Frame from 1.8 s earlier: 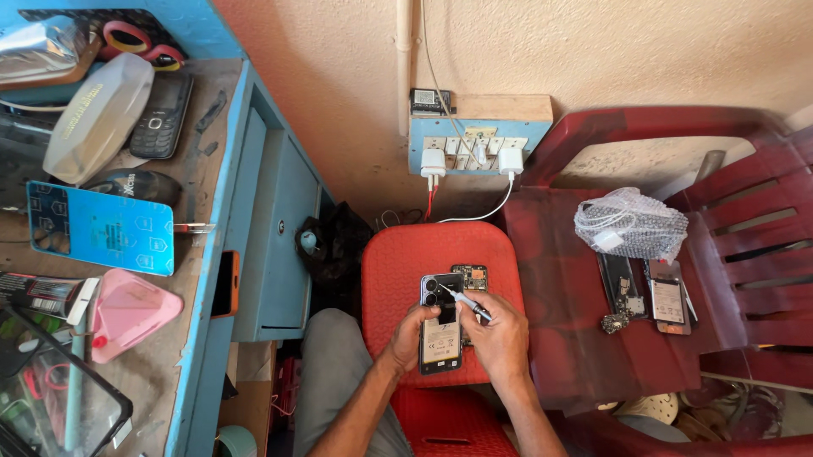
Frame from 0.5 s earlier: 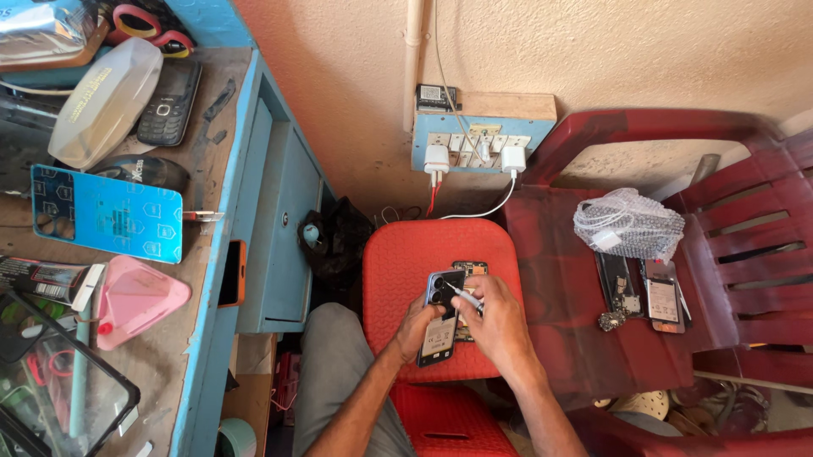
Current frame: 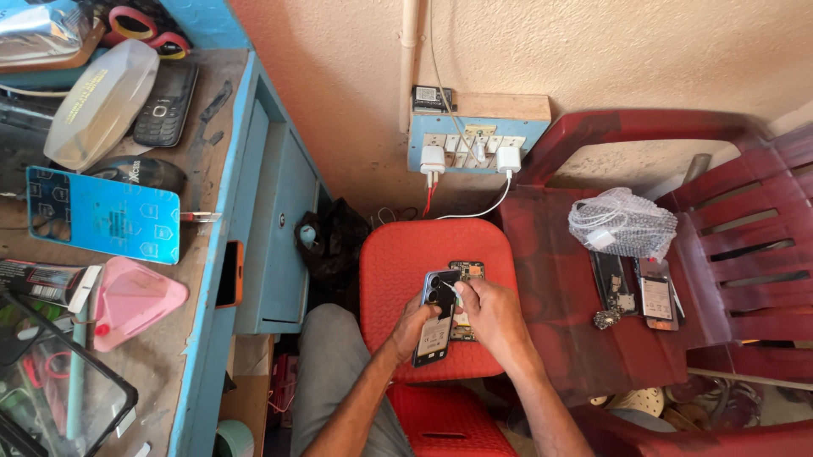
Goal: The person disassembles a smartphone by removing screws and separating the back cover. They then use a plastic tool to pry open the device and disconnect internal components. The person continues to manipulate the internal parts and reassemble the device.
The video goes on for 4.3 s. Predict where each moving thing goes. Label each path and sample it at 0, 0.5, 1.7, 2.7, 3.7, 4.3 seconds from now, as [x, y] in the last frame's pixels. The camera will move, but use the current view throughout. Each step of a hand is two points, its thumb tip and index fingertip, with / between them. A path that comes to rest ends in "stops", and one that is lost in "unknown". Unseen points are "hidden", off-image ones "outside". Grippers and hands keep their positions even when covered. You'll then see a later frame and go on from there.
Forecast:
dark smartphone with twin camera lenses and exposed battery: [436, 319] [434, 317] [435, 317] [432, 290] [473, 309] [487, 308]
small precision screwdriver: [460, 296] [456, 290] [457, 289] [490, 334] [505, 326] [510, 316]
left hand: [435, 310]/[450, 289] [433, 309]/[450, 288] [434, 311]/[449, 288] [429, 288]/[442, 275] [465, 307]/[464, 287] [478, 307]/[463, 281]
right hand: [457, 288]/[463, 289] [457, 287]/[464, 271] [458, 287]/[461, 272] [475, 328]/[475, 330] [498, 319]/[491, 321] [495, 312]/[502, 313]

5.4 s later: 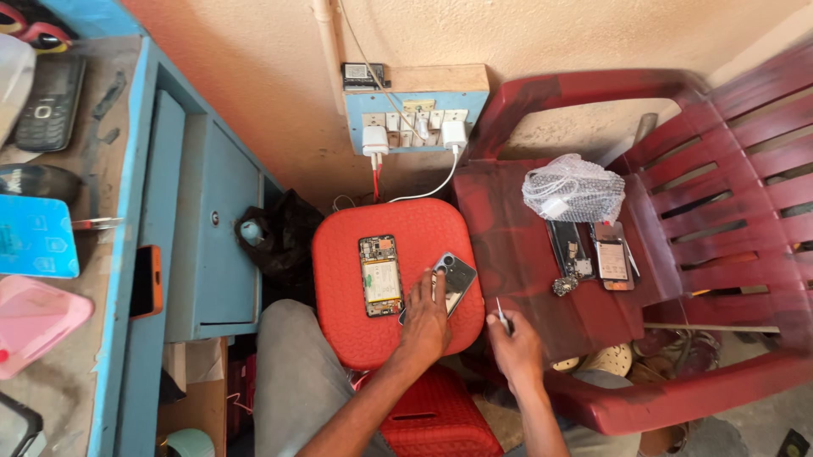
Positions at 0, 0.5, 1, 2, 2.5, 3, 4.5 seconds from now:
dark smartphone with twin camera lenses and exposed battery: [442, 288] [429, 300] [419, 298] [424, 290] stops
opened phone frame with circuit board and yellow-edged battery: [380, 275] [361, 268] stops
small precision screwdriver: [502, 319] hidden hidden hidden hidden hidden [586, 304]
round magnet covered in tiny screws: [564, 286] [564, 286] [564, 286] [564, 286] [556, 286] [538, 276] [530, 273]
left hand: [440, 321]/[437, 268] [385, 293]/[353, 249] [406, 322]/[402, 270] [443, 372]/[447, 349] [437, 359]/[440, 344] [435, 355]/[438, 341] [435, 345]/[438, 337]
right hand: [493, 319]/[498, 317] [439, 294]/[464, 263] [436, 295]/[473, 286] [584, 277]/[588, 286] [556, 281]/[564, 287] [539, 276]/[545, 276] [570, 309]/[568, 311]

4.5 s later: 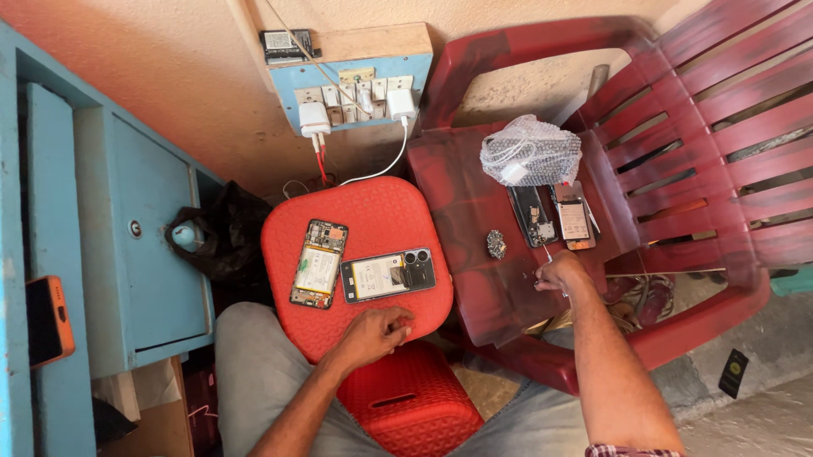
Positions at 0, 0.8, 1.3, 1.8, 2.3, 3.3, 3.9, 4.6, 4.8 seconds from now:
small precision screwdriver: [554, 265] [555, 251] [562, 238] [571, 224] [416, 315] [437, 295] [414, 319] [410, 312] [409, 314]
left hand: [407, 329]/[410, 320] [407, 330]/[410, 321] [407, 330]/[409, 322] [406, 330]/[410, 322] [393, 302]/[402, 310] [355, 272]/[364, 277] [348, 274]/[356, 274] [382, 299]/[394, 291] [381, 297]/[393, 296]
right hand: [539, 272]/[537, 275] [542, 258]/[541, 252] [540, 245]/[551, 249] [549, 225]/[554, 228] [401, 311]/[401, 301] [430, 300]/[429, 282] [405, 319]/[408, 305] [413, 308]/[411, 307] [411, 311]/[409, 309]

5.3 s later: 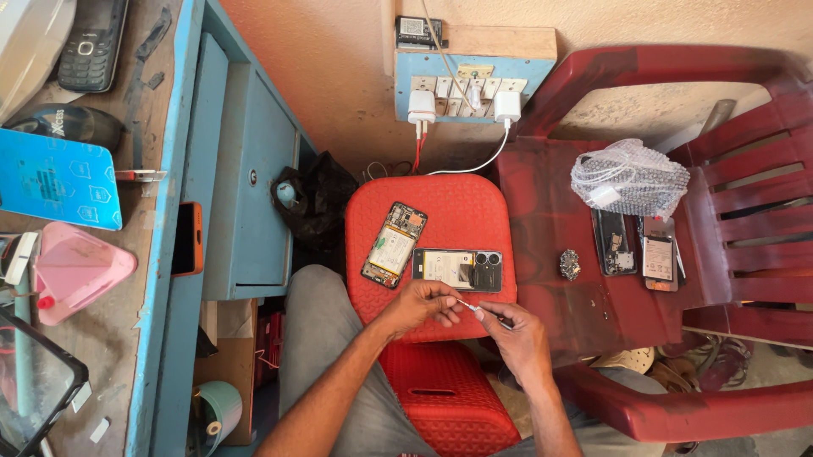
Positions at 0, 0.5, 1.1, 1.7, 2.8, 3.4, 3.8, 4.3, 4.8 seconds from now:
small precision screwdriver: [486, 315] [487, 315] [507, 289] [495, 284] [481, 267] hidden hidden hidden hidden
left hand: [452, 298]/[459, 300] [454, 303]/[462, 303] [440, 290]/[449, 271] [436, 290]/[452, 277] stops
right hand: [480, 313]/[481, 305] [482, 313]/[482, 309] [495, 288]/[501, 280] [487, 285]/[491, 278] [482, 281]/[489, 278] [480, 278]/[489, 271] [479, 279]/[492, 267] stops

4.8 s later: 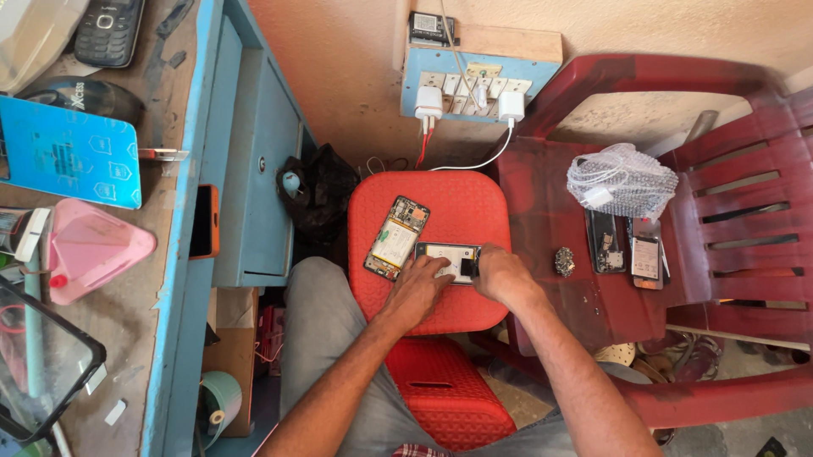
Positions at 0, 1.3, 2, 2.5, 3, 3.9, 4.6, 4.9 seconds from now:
small precision screwdriver: hidden hidden [497, 293] [495, 291] [532, 285] [592, 274] [619, 293] [619, 290]
right hand: [480, 276]/[487, 259] [487, 287]/[488, 278] [501, 295]/[499, 284] [497, 291]/[491, 281] [496, 284]/[495, 273] [602, 279]/[602, 277] [615, 291]/[625, 289] [614, 289]/[624, 286]

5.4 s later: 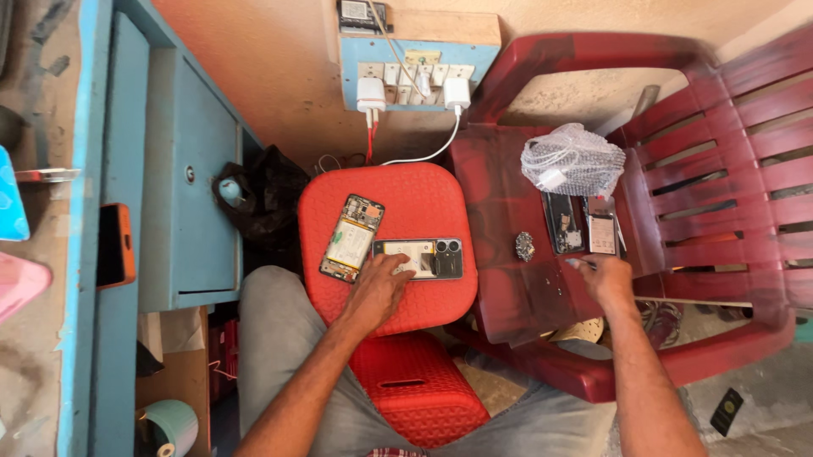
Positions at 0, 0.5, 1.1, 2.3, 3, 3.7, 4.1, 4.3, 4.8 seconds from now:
small precision screwdriver: [582, 264] [470, 276] [438, 280] [448, 278] [447, 277] [446, 277] [443, 279] [444, 279] [485, 278]
left hand: [400, 287]/[411, 273] [405, 273]/[407, 263] [401, 265]/[412, 262] [408, 270]/[420, 272] [406, 268]/[419, 266] [403, 265]/[417, 264] [402, 264]/[418, 264] [404, 266]/[418, 264] [407, 275]/[412, 260]
right hand: [576, 261]/[585, 259] [465, 276]/[469, 265] [433, 283]/[437, 270] [443, 282]/[442, 268] [443, 281]/[445, 269] [441, 281]/[442, 268] [439, 282]/[439, 268] [438, 281]/[439, 269] [479, 279]/[479, 269]

